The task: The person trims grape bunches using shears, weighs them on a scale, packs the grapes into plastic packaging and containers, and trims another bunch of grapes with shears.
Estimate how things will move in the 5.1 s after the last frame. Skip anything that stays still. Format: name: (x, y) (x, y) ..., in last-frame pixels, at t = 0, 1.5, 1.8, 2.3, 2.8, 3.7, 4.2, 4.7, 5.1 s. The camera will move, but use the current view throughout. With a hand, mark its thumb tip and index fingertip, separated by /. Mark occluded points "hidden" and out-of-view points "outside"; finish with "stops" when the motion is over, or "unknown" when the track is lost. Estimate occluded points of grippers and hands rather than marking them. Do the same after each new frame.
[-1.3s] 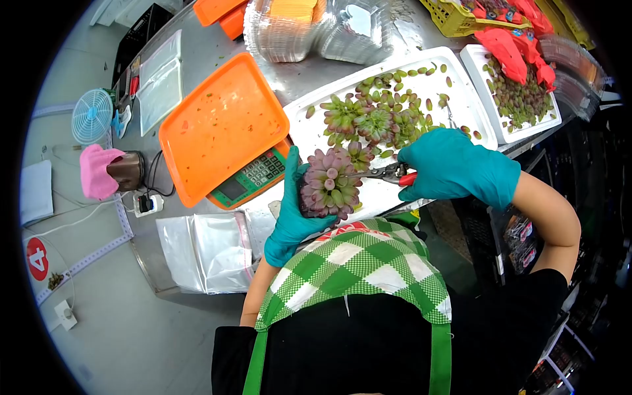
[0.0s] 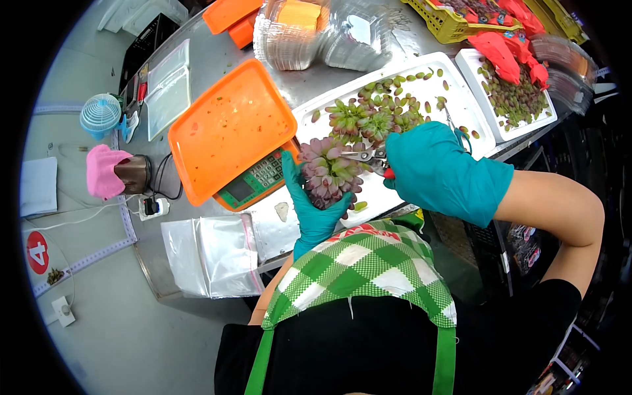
purple grape bunch: (330, 173) (186, 145) (194, 144) (204, 146) (239, 138) (266, 138) (324, 149) (324, 158) (330, 161)
red-handled pruning shears: (373, 159) (227, 173) (238, 164) (245, 170) (316, 143) (417, 102) (450, 121) stops
left hand: (353, 191)/(293, 155) (211, 144)/(168, 154) (184, 185)/(175, 143) (169, 200)/(178, 125) (195, 190)/(212, 138) (286, 154)/(244, 142) (340, 173)/(287, 132) (351, 179)/(294, 134) (356, 182)/(299, 134)
right hand: (404, 180)/(413, 159) (325, 179)/(299, 119) (327, 173)/(314, 123) (329, 180)/(329, 144) (375, 156)/(369, 130) (414, 119)/(427, 92) (351, 124)/(343, 90) (334, 140)/(335, 130) (339, 145)/(333, 135)

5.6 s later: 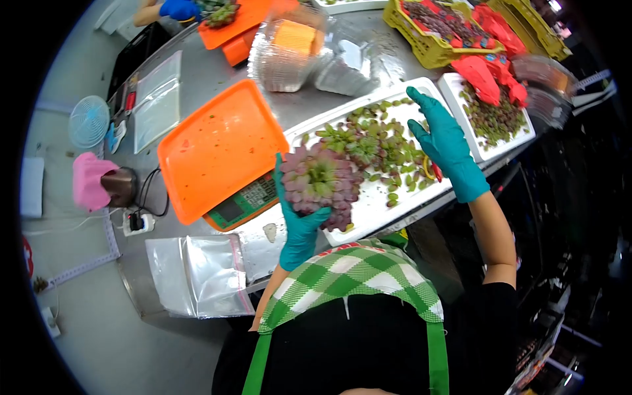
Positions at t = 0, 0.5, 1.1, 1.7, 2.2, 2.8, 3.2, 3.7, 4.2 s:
purple grape bunch: (320, 183) (297, 194) (297, 197) (308, 185) (313, 181) (318, 186) (321, 189) (321, 189) (279, 187)
red-handled pruning shears: (434, 166) (436, 139) (437, 135) (438, 117) stops
yellow-handled scissors: (427, 168) (427, 168) (427, 168) (432, 155) (429, 151) (367, 178) (366, 176) (365, 172) (364, 169)
left hand: (329, 209)/(283, 169) (281, 200)/(302, 176) (291, 202)/(301, 179) (324, 209)/(293, 178) (336, 208)/(279, 158) unknown
right hand: (412, 121)/(413, 91) (431, 157)/(434, 151) (439, 151)/(443, 145) (431, 163)/(440, 149) (430, 161)/(423, 128) (394, 169)/(374, 153) (394, 182)/(380, 173) (384, 183)/(378, 177) (380, 178)/(373, 151)

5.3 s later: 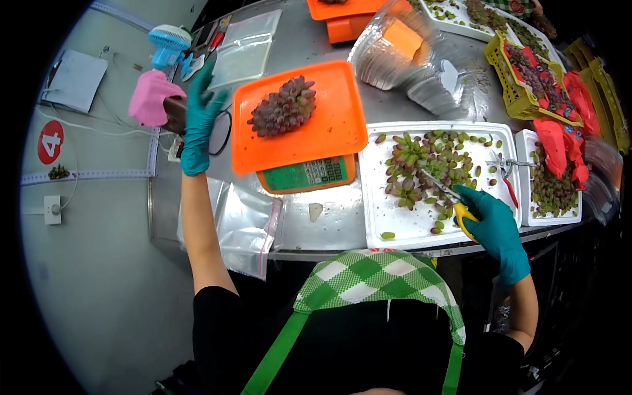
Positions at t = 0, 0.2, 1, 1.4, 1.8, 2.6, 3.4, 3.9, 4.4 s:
yellow-handled scissors: (456, 202) (456, 204) (489, 207) hidden hidden hidden (479, 212) stops
clear plastic bag: (244, 227) (244, 227) (244, 227) (244, 227) (244, 227) (245, 238) (211, 228) (202, 208) (317, 147)
left hand: (226, 91)/(209, 66) (174, 119)/(174, 104) (281, 181)/(280, 166) (329, 239)/(327, 224) (290, 277)/(283, 265) (282, 280)/(281, 273) (217, 249)/(207, 251) (199, 251)/(180, 241) (323, 211)/(308, 197)
right hand: (463, 218)/(464, 191) (461, 219)/(463, 192) (485, 213)/(501, 203) (458, 206)/(464, 201) (248, 250)/(233, 239) (247, 237)/(243, 234) (218, 247)/(214, 242) (257, 303)/(226, 319) (307, 174)/(306, 129)

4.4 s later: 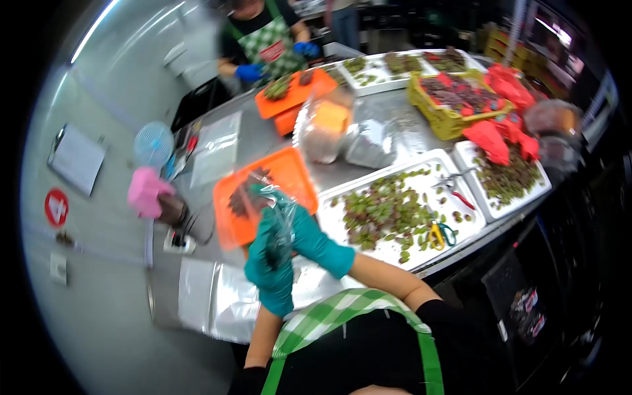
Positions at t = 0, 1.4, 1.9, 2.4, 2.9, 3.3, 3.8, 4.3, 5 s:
purple grape bunch: (249, 194) (249, 194) (249, 194) (249, 194) (249, 194) (249, 194) (251, 192) (279, 192) (481, 216)
clear plastic bag: (274, 207) (312, 135) (300, 130) (285, 130) (248, 135) (189, 141) (199, 164) (193, 170) (440, 60)
left hand: (280, 241)/(264, 226) (300, 222)/(272, 201) (270, 212)/(248, 196) (273, 215)/(247, 197) (211, 181)/(201, 165) (159, 165)/(159, 153) (226, 173)/(242, 168) (235, 179)/(251, 168) (397, 89)/(388, 87)
right hand: (265, 219)/(259, 191) (311, 122)/(321, 87) (276, 126)/(304, 78) (230, 152)/(242, 91) (217, 207)/(208, 170) (222, 241)/(198, 223) (253, 196)/(277, 190) (286, 183)/(279, 179) (509, 222)/(495, 190)

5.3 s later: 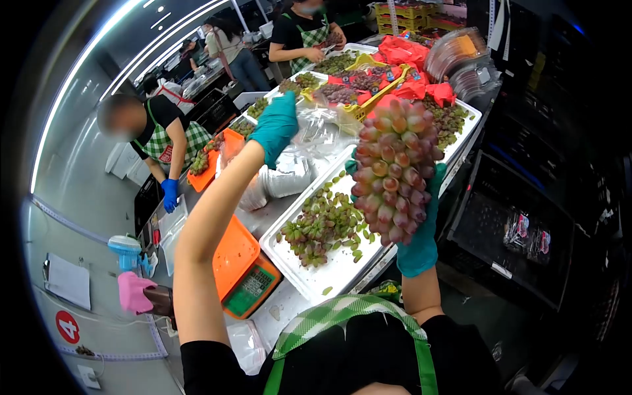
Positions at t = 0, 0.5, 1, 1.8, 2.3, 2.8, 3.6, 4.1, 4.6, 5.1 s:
purple grape bunch: (395, 170) (325, 205) (333, 209) (305, 144) (283, 153) (248, 219) (253, 219) (256, 219) (293, 230) (261, 305)
clear plastic bag: (321, 128) (280, 159) (308, 151) (322, 166) (304, 177) (250, 216) (260, 234) (261, 217) (293, 228) (261, 303)
left hand: (288, 114)/(292, 101) (310, 156)/(310, 157) (314, 190)/(315, 162) (346, 254)/(348, 228) (255, 207)/(255, 184) (218, 226)/(230, 207) unknown
right hand: (434, 164)/(382, 148) (331, 199)/(329, 190) (327, 205)/(346, 176) (322, 147)/(316, 139) (282, 148)/(283, 133) (287, 260)/(256, 235) (258, 291)/(238, 289) (325, 179)/(309, 181) (291, 206)/(271, 204) (250, 286)/(244, 280)

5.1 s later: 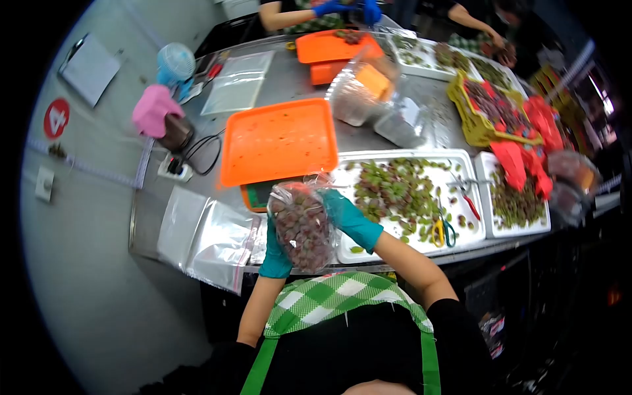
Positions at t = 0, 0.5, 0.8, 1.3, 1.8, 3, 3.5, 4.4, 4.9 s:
purple grape bunch: (301, 225) (228, 263) (225, 238) (229, 219) (226, 141) (271, 149) (271, 148) (421, 222) (474, 271)
clear plastic bag: (301, 223) (228, 261) (225, 236) (229, 217) (227, 142) (272, 148) (272, 149) (421, 222) (474, 270)
clear plastic clamshell container: (371, 83) (368, 75) (371, 74) (367, 38) (283, 139) (275, 136) (272, 142) (418, 215) (469, 266)
left hand: (266, 212)/(298, 197) (215, 256)/(227, 242) (208, 230)/(221, 216) (204, 206)/(216, 192) (197, 127)/(214, 115) (216, 166)/(234, 169) (233, 169)/(240, 170) (383, 249)/(383, 244) (452, 282)/(452, 282)
right hand: (310, 202)/(304, 189) (343, 64)/(348, 70) (354, 61)/(358, 69) (358, 55)/(364, 54) (297, 169)/(292, 167) (295, 67)/(282, 72) (302, 158)/(302, 166) (425, 262)/(441, 242) (485, 297)/(481, 299)

